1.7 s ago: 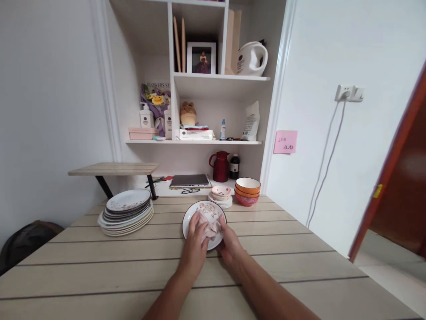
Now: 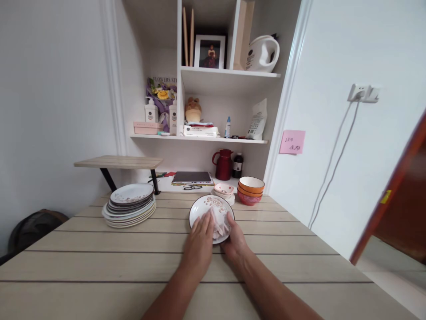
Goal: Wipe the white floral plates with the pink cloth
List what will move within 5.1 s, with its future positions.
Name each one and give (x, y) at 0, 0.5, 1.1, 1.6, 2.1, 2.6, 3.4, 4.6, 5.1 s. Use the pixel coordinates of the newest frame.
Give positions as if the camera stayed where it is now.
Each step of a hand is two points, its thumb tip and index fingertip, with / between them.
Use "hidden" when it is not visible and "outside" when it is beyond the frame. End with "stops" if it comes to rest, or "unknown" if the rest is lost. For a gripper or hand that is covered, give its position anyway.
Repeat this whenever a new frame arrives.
pink cloth: (218, 226) (206, 223) (218, 226) (207, 220) (217, 223) (219, 223) (208, 222) (188, 209) (189, 224)
left hand: (205, 235)/(215, 217) (195, 230)/(202, 213) (205, 235)/(220, 218) (200, 228)/(206, 214) (213, 236)/(218, 218) (207, 231)/(217, 222) (198, 229)/(206, 218) (185, 210)/(190, 206) (192, 216)/(188, 213)

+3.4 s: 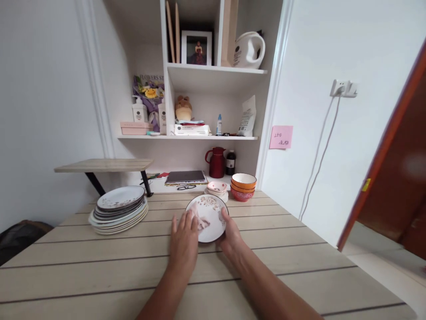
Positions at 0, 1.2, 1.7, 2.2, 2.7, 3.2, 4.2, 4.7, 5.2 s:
white floral plate with dark rim: (207, 218) (202, 222) (200, 225) (200, 224) (201, 222) (196, 225) (200, 232) (201, 225) (195, 219)
pink cloth: (201, 222) (180, 210) (181, 225) (180, 226) (182, 226) (174, 218) (180, 219) hidden hidden
left hand: (191, 230)/(199, 218) (177, 212)/(183, 207) (185, 217)/(181, 214) (183, 217)/(183, 216) (183, 220)/(184, 219) (177, 212)/(175, 209) (184, 214)/(183, 213) unknown
right hand: (220, 208)/(210, 210) (214, 212)/(209, 215) (209, 212)/(204, 208) (209, 213)/(206, 212) (212, 214)/(207, 214) (203, 217)/(202, 211) (208, 213)/(206, 210) (212, 212)/(213, 208) (208, 213)/(208, 205)

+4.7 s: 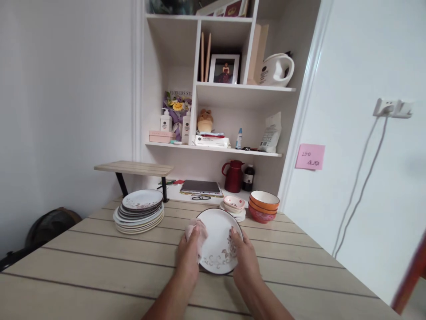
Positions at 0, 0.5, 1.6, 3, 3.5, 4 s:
white floral plate with dark rim: (218, 241) (212, 233) (221, 239) (221, 250) (222, 234) (218, 239)
pink cloth: hidden hidden (197, 226) (201, 229) (200, 231) (199, 238)
right hand: (230, 228)/(231, 224) (226, 229)/(226, 220) (234, 225)/(233, 217) (230, 232)/(225, 227) (236, 225)/(233, 222) (229, 229)/(224, 230)

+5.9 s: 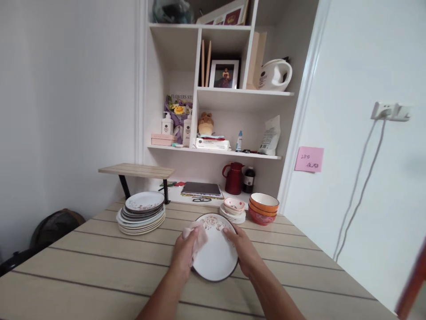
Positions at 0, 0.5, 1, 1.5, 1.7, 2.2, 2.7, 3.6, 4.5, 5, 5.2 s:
white floral plate with dark rim: (214, 247) (213, 233) (207, 232) (212, 236) (218, 226) (221, 222) (212, 234) (208, 234) stops
pink cloth: (196, 238) (192, 236) (188, 234) (193, 238) (197, 227) (211, 237) (194, 238) stops
right hand: (222, 229)/(219, 221) (225, 228)/(227, 220) (219, 230)/(218, 220) (223, 228)/(221, 221) (227, 224)/(228, 217) (230, 223)/(226, 220) (226, 224)/(220, 221) (221, 245)/(223, 219) stops

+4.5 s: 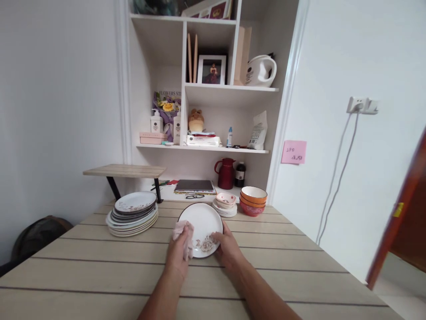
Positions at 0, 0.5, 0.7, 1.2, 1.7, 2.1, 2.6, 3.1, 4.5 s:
right hand: (212, 238)/(213, 215) (211, 239)/(212, 216) (212, 239)/(213, 216) (214, 238)/(212, 220) (214, 232)/(212, 220) (212, 237)/(211, 221) (212, 235)/(211, 223) (215, 224)/(215, 221) (215, 226)/(213, 223)

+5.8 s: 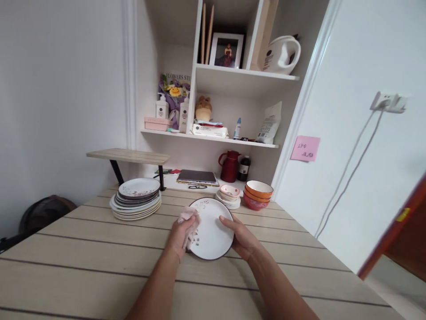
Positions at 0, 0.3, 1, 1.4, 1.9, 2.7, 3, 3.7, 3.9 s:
white floral plate with dark rim: (210, 228) (212, 231) (211, 220) (213, 230) (214, 230) (208, 219) (216, 234) (217, 224) (216, 220)
right hand: (219, 218)/(216, 209) (219, 221)/(218, 215) (221, 215)/(226, 209) (222, 220)/(219, 208) (223, 216)/(223, 208) (222, 213)/(222, 205) (226, 215)/(223, 206) (229, 210)/(230, 204) (230, 210)/(234, 203)

